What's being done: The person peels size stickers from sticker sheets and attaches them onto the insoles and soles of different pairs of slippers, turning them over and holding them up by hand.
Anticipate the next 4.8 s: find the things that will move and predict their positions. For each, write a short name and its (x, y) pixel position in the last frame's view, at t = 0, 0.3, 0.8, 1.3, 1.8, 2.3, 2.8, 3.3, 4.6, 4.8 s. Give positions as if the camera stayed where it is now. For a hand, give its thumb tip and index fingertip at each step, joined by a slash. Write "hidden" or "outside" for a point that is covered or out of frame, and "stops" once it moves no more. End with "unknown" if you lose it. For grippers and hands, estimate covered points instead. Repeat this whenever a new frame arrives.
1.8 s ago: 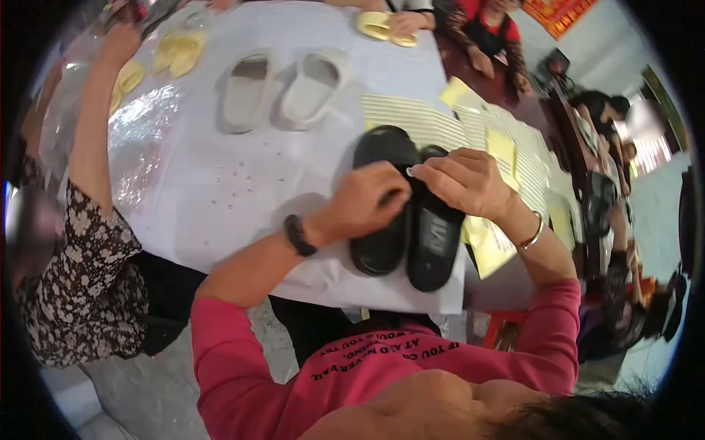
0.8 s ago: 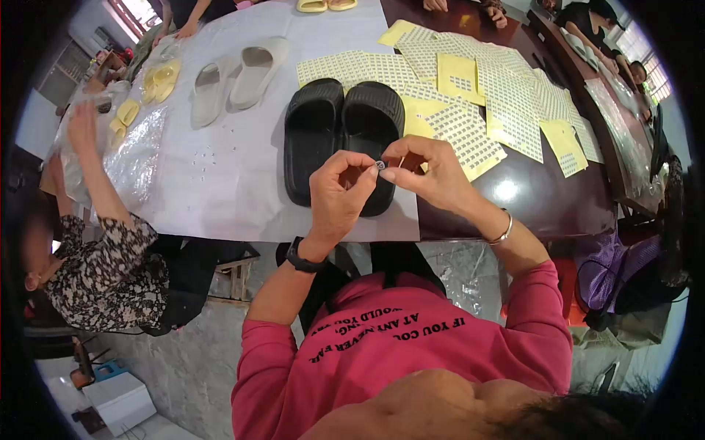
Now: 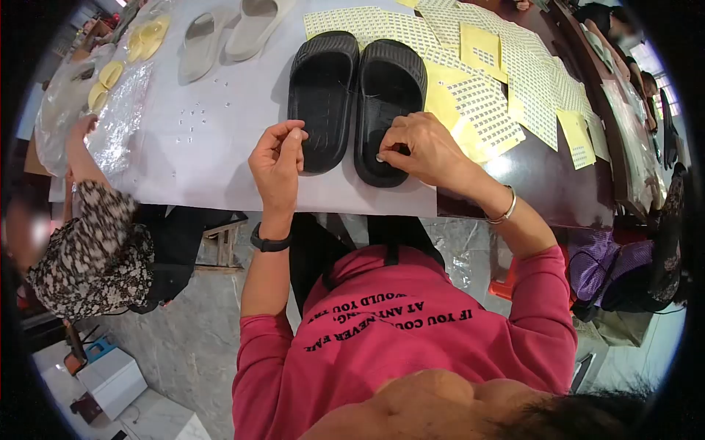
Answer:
pair of black slippers: (357, 107) (357, 107) (357, 107) (353, 97) (354, 98) (569, 111) (582, 133) stops
pair of light grey slippers: (229, 35) (229, 35) (229, 35) (229, 35) (229, 35) (229, 35) (229, 35) (229, 35) (372, 34) (393, 49)
left hand: (295, 130)/(300, 123) (292, 133)/(297, 126) (292, 131)/(298, 126) (285, 134)/(289, 130) (274, 147)/(280, 141) (280, 148)/(284, 144) (284, 153)/(287, 145) (221, 73)/(218, 70) (336, 34)/(379, 18) (375, 58)/(401, 43)
right hand: (388, 153)/(390, 149) (380, 156)/(387, 151) (392, 139)/(397, 127) (378, 156)/(367, 113) (338, 97)/(362, 79) (586, 94)/(587, 100) (532, 98)/(537, 89) (477, 115)/(475, 101) (479, 104)/(473, 82) (482, 111)/(465, 90)

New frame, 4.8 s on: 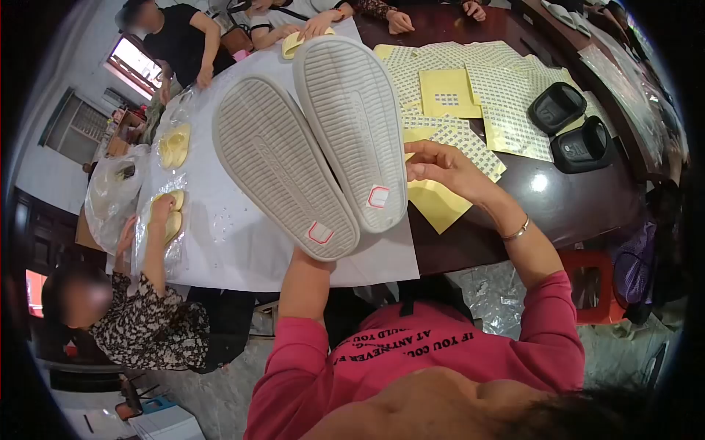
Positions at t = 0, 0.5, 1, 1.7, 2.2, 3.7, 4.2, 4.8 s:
pair of light grey slippers: (319, 148) (338, 159) (337, 162) (317, 217) (319, 218) (301, 214) stops
left hand: (303, 164)/(327, 139) (328, 147)/(363, 129) (350, 156)/(362, 136) (290, 204)/(285, 195) (276, 216)/(262, 198) (265, 251)/(257, 242) (267, 252)/(252, 241) (262, 249)/(251, 240)
right hand: (411, 168)/(397, 153) (420, 186)/(405, 167) (418, 192)/(403, 168) (408, 198)/(406, 196) (372, 215)/(364, 179) (254, 166)/(255, 162) (232, 188)/(238, 184) (231, 186)/(235, 183)

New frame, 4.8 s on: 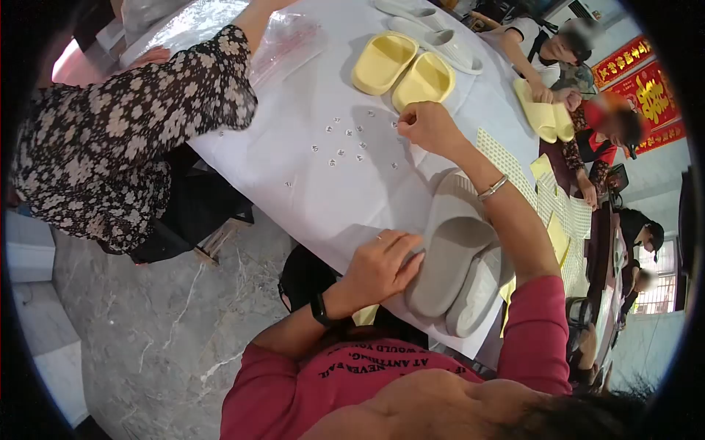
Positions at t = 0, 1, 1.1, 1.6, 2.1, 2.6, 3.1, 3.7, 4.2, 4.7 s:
pair of light grey slippers: (463, 258) (463, 263) (463, 263) (463, 263) (463, 263) (465, 279) (461, 254) (560, 355) (552, 371) (553, 370)
small round size sticker: (397, 124) (470, 319) (471, 318) (477, 319) (475, 331) (473, 342) (459, 325) hidden hidden hidden
left hand: (418, 257)/(418, 239) (413, 244)/(413, 232) (415, 245)/(415, 233) (417, 242)/(416, 230) (414, 249)/(416, 239) (405, 263)/(404, 251) (404, 253)/(403, 241) (406, 253)/(403, 241) (401, 250)/(400, 239) (407, 250)/(402, 241)
right hand: (403, 127)/(404, 126) (477, 317)/(480, 315) (478, 315)/(480, 314) (480, 324)/(484, 316) (456, 346)/(465, 324) (508, 307)/(512, 296) (497, 261)/(498, 261) (575, 360)/(577, 351) (574, 368)/(574, 362) (569, 333)/(568, 333)

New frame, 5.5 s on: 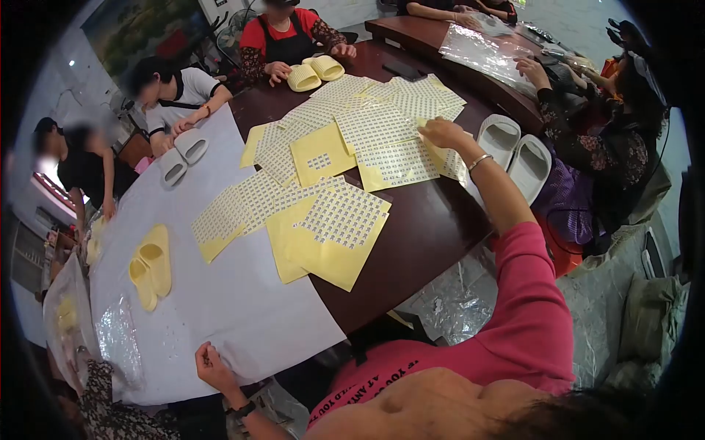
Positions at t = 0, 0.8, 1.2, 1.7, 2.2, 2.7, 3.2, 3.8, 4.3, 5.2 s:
pair of yellow slippers: (151, 266) (151, 266) (153, 260) (156, 260) (187, 251) (223, 267) (232, 266) (234, 262) (235, 295) (231, 300)
left hand: (207, 347)/(207, 343) (185, 316)/(175, 309) (154, 266)/(144, 268) (144, 254)/(143, 259) (179, 271)/(180, 250) (229, 278)/(233, 255) (251, 266)/(254, 249) (264, 261)/(268, 250) (217, 284)/(215, 291) (191, 263)/(189, 259)
right hand: (420, 130)/(430, 125) (291, 288)/(272, 275) (292, 287)/(283, 278) (292, 290)/(289, 284) (291, 269)/(279, 257) (287, 256)/(278, 249) (290, 263)/(287, 251) (290, 247)/(282, 238) (289, 246)/(289, 251) (156, 261)/(159, 258)

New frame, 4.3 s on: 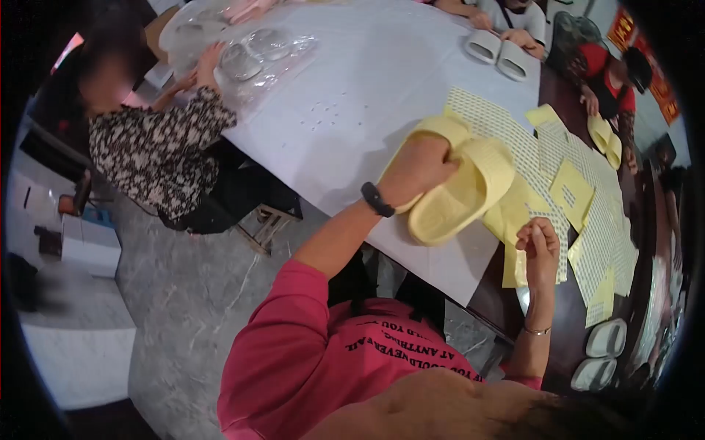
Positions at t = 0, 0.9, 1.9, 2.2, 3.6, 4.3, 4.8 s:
pair of yellow slippers: (449, 181) (423, 167) (451, 186) (438, 178) (450, 184) (450, 183) (468, 173)
small round size sticker: hidden (337, 88) (364, 73) (448, 177) (444, 225) (445, 226) hidden
left hand: (458, 158)/(442, 156) (449, 113)/(445, 107) (460, 122)/(464, 112) (455, 119)/(452, 111) (458, 121)/(456, 114) (455, 117)/(454, 109) (441, 94)/(441, 91)
right hand: (534, 225)/(528, 226) (420, 69)/(422, 71) (368, 73)/(375, 80) (449, 177)/(452, 184) (451, 232)/(464, 229) (463, 219)/(471, 205) (467, 173)/(481, 161)

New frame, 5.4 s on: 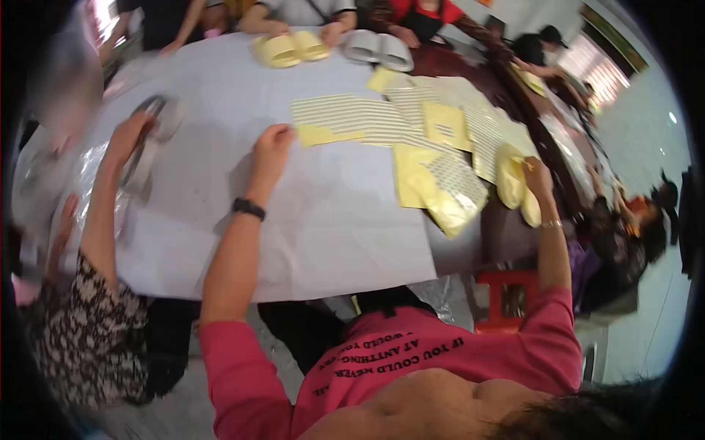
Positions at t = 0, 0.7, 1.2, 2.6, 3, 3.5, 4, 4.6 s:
left hand: (291, 132)/(287, 128) (303, 138)/(301, 137) (341, 163)/(338, 160) (337, 161)/(329, 161) (337, 162)/(329, 163) (336, 159)/(330, 156) (313, 139)/(307, 141) (321, 150)/(322, 143)
right hand: (522, 164)/(523, 158) (369, 195)/(364, 183) (357, 205)/(350, 195) (242, 169)/(223, 169) (248, 174)/(231, 171) (318, 202)/(301, 187) (356, 199)/(373, 187) (636, 184)/(610, 157)

